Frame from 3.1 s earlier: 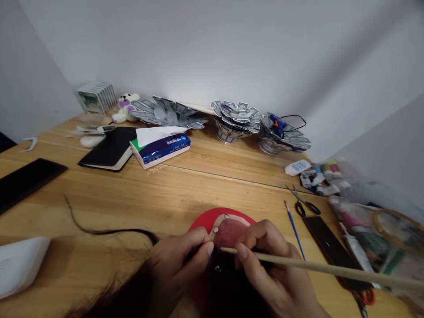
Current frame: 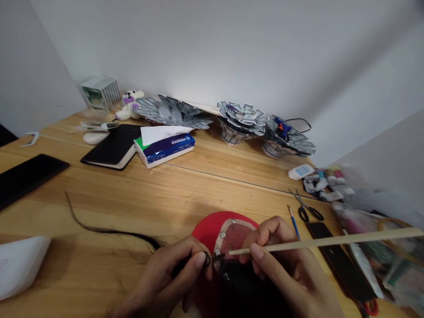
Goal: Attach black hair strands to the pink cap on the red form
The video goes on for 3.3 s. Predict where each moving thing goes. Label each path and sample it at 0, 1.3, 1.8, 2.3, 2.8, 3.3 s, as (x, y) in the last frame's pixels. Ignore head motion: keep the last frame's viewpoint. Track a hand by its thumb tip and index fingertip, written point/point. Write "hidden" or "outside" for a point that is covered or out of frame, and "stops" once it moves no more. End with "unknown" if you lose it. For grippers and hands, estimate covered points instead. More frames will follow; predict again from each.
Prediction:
long wooden ventilating needle: (321, 242) hidden (311, 282) (328, 265) (335, 277) (319, 250)
bundle of black hair strands: (132, 234) (142, 233) (142, 232) (117, 233) (108, 241) (107, 239)
left hand: (209, 251)/(206, 279) (207, 234)/(199, 266) (206, 237)/(207, 258) (174, 223)/(163, 259) (163, 237)/(155, 274) (163, 229)/(154, 260)

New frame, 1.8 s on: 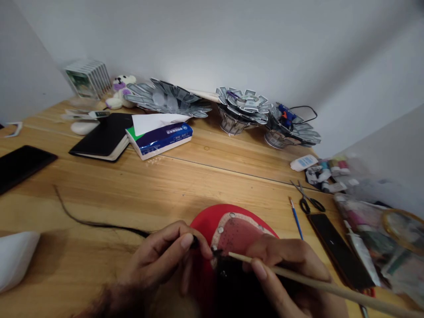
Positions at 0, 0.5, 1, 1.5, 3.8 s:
long wooden ventilating needle: (318, 284) (340, 267) (348, 281) (331, 251) hidden
bundle of black hair strands: (129, 230) (96, 233) (84, 242) (86, 239) outside
left hand: (200, 235)/(203, 255) (163, 221)/(154, 258) (149, 237)/(144, 275) (151, 227)/(144, 259) (169, 244)/(183, 238)
right hand: (254, 260)/(260, 271) (256, 248)/(256, 263) (248, 253)/(244, 268) (249, 246)/(250, 264) (265, 219)/(278, 246)

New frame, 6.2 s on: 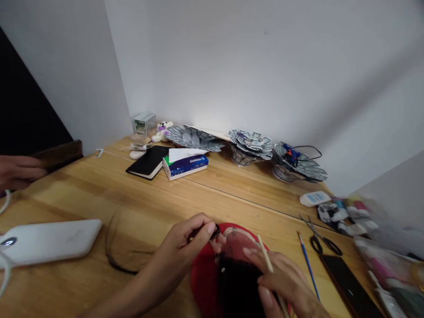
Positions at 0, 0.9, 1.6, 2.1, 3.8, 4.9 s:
long wooden ventilating needle: (276, 281) (248, 266) (292, 253) (296, 261) (270, 277) (265, 282)
bundle of black hair strands: (131, 271) (186, 247) (138, 270) (158, 237) (182, 214) (178, 218)
left hand: (217, 223)/(221, 248) (192, 186)/(199, 189) (215, 182)/(211, 200) (227, 203)/(227, 212) (215, 259)/(222, 254) (202, 279)/(218, 284)
right hand: (263, 289)/(252, 291) (219, 236)/(219, 258) (237, 199)/(230, 190) (227, 210)/(227, 220) (246, 263)/(248, 267) (241, 259)/(244, 271)

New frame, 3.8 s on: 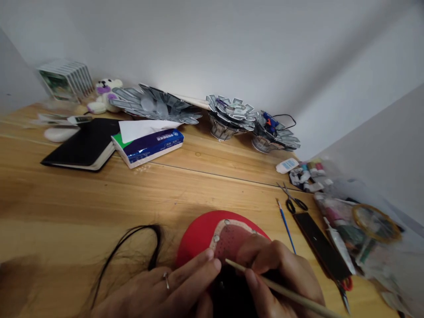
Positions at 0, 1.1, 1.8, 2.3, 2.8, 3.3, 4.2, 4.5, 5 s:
long wooden ventilating needle: (285, 292) (283, 304) (276, 311) (281, 306) (298, 306) (322, 284) (355, 284) (356, 283) (350, 277)
bundle of black hair strands: (146, 227) (144, 228) (142, 228) (141, 228) (140, 229) (139, 230) (134, 238) stops
left hand: (209, 293)/(216, 265) (191, 310)/(212, 299) (194, 301)/(214, 290) (194, 312)/(214, 302) unknown
right hand: (247, 270)/(257, 287) (243, 270)/(251, 292) (246, 272)/(250, 303) (242, 271)/(255, 303) (242, 267)/(255, 292) (244, 252)/(252, 274) stops

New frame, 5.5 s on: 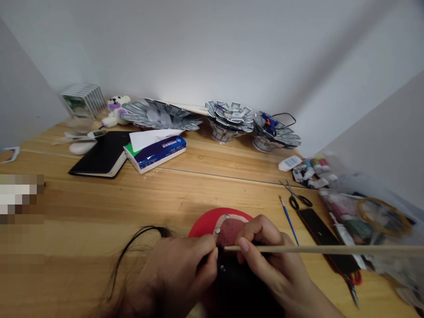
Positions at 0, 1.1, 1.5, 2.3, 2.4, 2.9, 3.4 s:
long wooden ventilating needle: (321, 249) (311, 226) (302, 220) (312, 246) (313, 235) (309, 226) (315, 235)
bundle of black hair strands: (147, 228) (151, 225) (153, 223) (155, 223) (155, 223) (154, 230) (153, 231)
left hand: (208, 250)/(205, 267) (202, 266)/(223, 271) (202, 259)/(217, 268) (205, 254)/(219, 263) (205, 255)/(219, 264) (204, 236)/(216, 251) (206, 235)/(215, 253)
right hand: (238, 236)/(245, 255) (239, 229)/(241, 240) (242, 231)/(239, 244) (244, 241)/(245, 247) (246, 238)/(245, 247) (243, 233)/(243, 247) (240, 239)/(243, 256)

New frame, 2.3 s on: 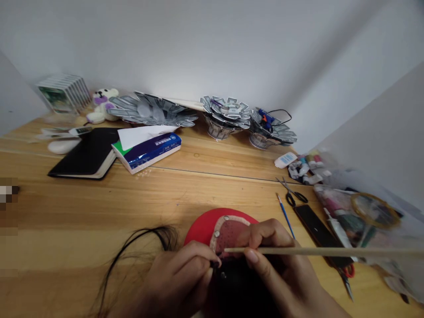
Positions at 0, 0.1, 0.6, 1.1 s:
long wooden ventilating needle: (321, 252) (322, 240) (317, 231) (325, 240)
bundle of black hair strands: (147, 231) (147, 230) (146, 239) (145, 240)
left hand: (203, 262)/(219, 271) (203, 262)/(219, 272) (203, 242)/(216, 258) (205, 241)/(215, 260)
right hand: (247, 246)/(248, 254) (248, 243)/(248, 254) (245, 239)/(246, 255) (242, 245)/(246, 265)

